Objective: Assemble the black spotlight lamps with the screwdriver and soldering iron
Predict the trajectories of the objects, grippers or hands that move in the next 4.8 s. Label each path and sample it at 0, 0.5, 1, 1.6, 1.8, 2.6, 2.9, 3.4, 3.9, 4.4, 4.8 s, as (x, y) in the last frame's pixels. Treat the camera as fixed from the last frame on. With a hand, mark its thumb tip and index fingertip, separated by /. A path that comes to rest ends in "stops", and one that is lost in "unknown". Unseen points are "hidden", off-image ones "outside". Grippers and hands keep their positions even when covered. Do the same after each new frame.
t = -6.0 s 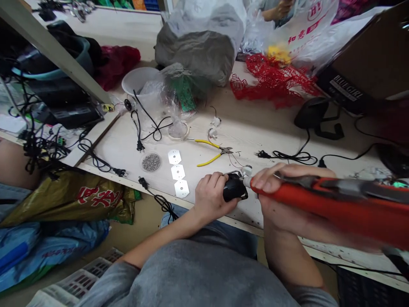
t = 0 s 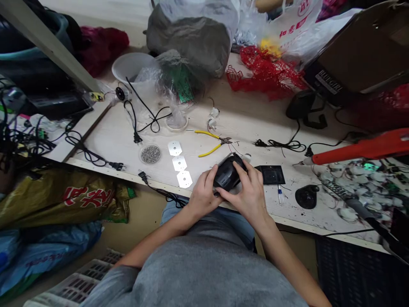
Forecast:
black curved lamp cover: (229, 172) (228, 172) (236, 163) (249, 130) stops
left hand: (222, 189)/(217, 164) (219, 187)/(214, 163) (225, 188)/(211, 160) (228, 188)/(213, 159) (232, 187)/(215, 156) (236, 185)/(216, 157) (235, 184)/(215, 163) (230, 185)/(215, 169) (231, 184)/(215, 169) (232, 186)/(217, 170) (234, 186)/(216, 170)
right hand: (220, 184)/(234, 161) (219, 183)/(233, 162) (231, 172)/(242, 149) (255, 144)/(254, 140) (248, 170)/(244, 171) (236, 171)/(235, 171) (235, 169)/(235, 171) (234, 170)/(231, 169) (236, 169)/(233, 168) stops

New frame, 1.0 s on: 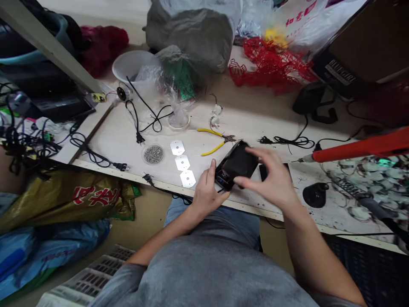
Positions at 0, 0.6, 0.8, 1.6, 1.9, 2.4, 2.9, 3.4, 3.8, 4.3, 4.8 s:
black curved lamp cover: (240, 162) (253, 126) stops
left hand: (229, 187)/(214, 159) (232, 187)/(216, 158) (236, 186)/(218, 155) (241, 184)/(219, 156) (239, 183)/(219, 162) (234, 184)/(218, 168) (235, 183)/(219, 168) (236, 185)/(220, 169) (238, 185)/(220, 169) (239, 185)/(217, 168) (237, 188)/(216, 157)
right hand: (235, 171)/(247, 147) (260, 141)/(259, 137) (253, 169)/(248, 169) (241, 169)/(239, 170) (239, 168)/(239, 170) (238, 169)/(235, 168) (240, 168)/(237, 167) (242, 169)/(237, 169) (242, 169)/(238, 170) (241, 170)/(237, 173) (239, 173)/(234, 179)

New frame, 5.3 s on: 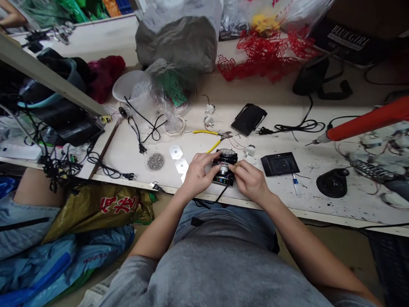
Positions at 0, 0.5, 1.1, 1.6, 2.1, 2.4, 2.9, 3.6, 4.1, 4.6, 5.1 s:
black spotlight lamp body with cord: (224, 167) (224, 165) (223, 164) (219, 165) (217, 166) (218, 167) (217, 169) (216, 170) (219, 169) (216, 167) (217, 165)
left hand: (219, 166)/(220, 155) (223, 184)/(235, 174) (223, 177)/(225, 175) (219, 172)/(214, 159) (211, 175)/(213, 163) (215, 176)/(213, 164) (215, 178)/(204, 156) (205, 190)/(215, 147) (211, 186)/(218, 180) (216, 188)/(226, 179) (220, 185)/(227, 181)
right hand: (233, 170)/(225, 170) (234, 169)/(226, 171) (227, 168)/(230, 172) (226, 168)/(225, 172) (222, 170)/(222, 174) (223, 171)/(222, 174) (237, 132)/(255, 101) (240, 169)/(245, 175) (221, 195)/(226, 202) (233, 191)/(229, 185) (234, 178)/(233, 182)

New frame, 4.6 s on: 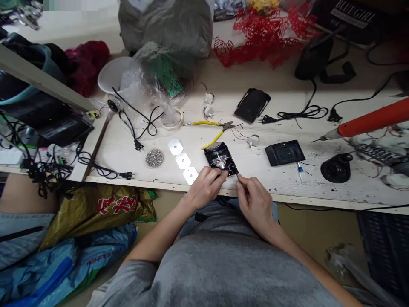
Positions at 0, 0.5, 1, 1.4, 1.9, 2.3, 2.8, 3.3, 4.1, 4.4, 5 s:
black spotlight lamp body with cord: (220, 159) (221, 158) (222, 158) (221, 159) (222, 158) (220, 157) (222, 156) (226, 158) (226, 161) (229, 161) (230, 161)
black curved lamp cover: (252, 106) (252, 106) (252, 106) (252, 106) (252, 106) (252, 106) (252, 106) (249, 106) (236, 158) stops
left hand: (221, 181)/(231, 172) (225, 178)/(233, 174) (224, 178)/(232, 174) (224, 177)/(230, 173) (224, 177)/(229, 175) (222, 175)/(225, 176) (223, 175)/(225, 176) (216, 173)/(226, 168) (223, 183)/(222, 130) (226, 181)/(227, 130) (227, 181)/(227, 131)
right hand: (239, 183)/(235, 178) (240, 170)/(238, 174) (235, 171)/(233, 172) (238, 175)/(232, 171) (237, 177)/(233, 182) (234, 179)/(229, 175) (233, 176)/(228, 173) (240, 123)/(254, 89) (232, 178)/(239, 144) stops

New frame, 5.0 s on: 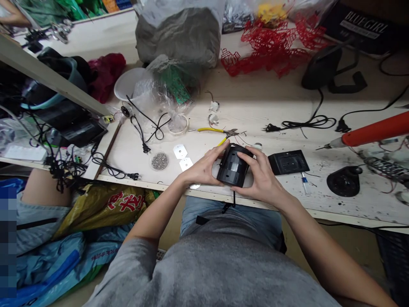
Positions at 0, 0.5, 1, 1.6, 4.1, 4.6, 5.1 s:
red electric screwdriver: (374, 132) (374, 132) (374, 132) (374, 132) (374, 132) (365, 130) (339, 183)
black spotlight lamp body with cord: (231, 168) (229, 169) (216, 162) (216, 163) (232, 176) (231, 170) (232, 172)
black curved lamp cover: (235, 165) (231, 166) (219, 161) (220, 162) (234, 173) (231, 167) (230, 169)
left hand: (228, 187)/(230, 138) (229, 188)/(230, 138) (222, 164)/(208, 141) (214, 156)/(209, 146) (234, 185)/(233, 154) (227, 170)/(236, 159) (239, 181)/(236, 161)
right hand: (231, 185)/(238, 153) (227, 185)/(231, 153) (222, 174)/(233, 153) (215, 181)/(223, 163) (386, 132)/outside outside/(337, 122) (296, 184)/(263, 161)

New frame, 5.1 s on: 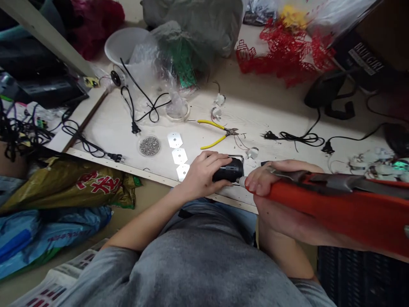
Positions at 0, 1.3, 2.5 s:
red electric screwdriver: (336, 200) (276, 151) hidden
left hand: (232, 182)/(233, 161) (233, 185)/(228, 163) (229, 184)/(218, 157)
right hand: (314, 199)/(281, 168) (277, 159)/(278, 134) unknown

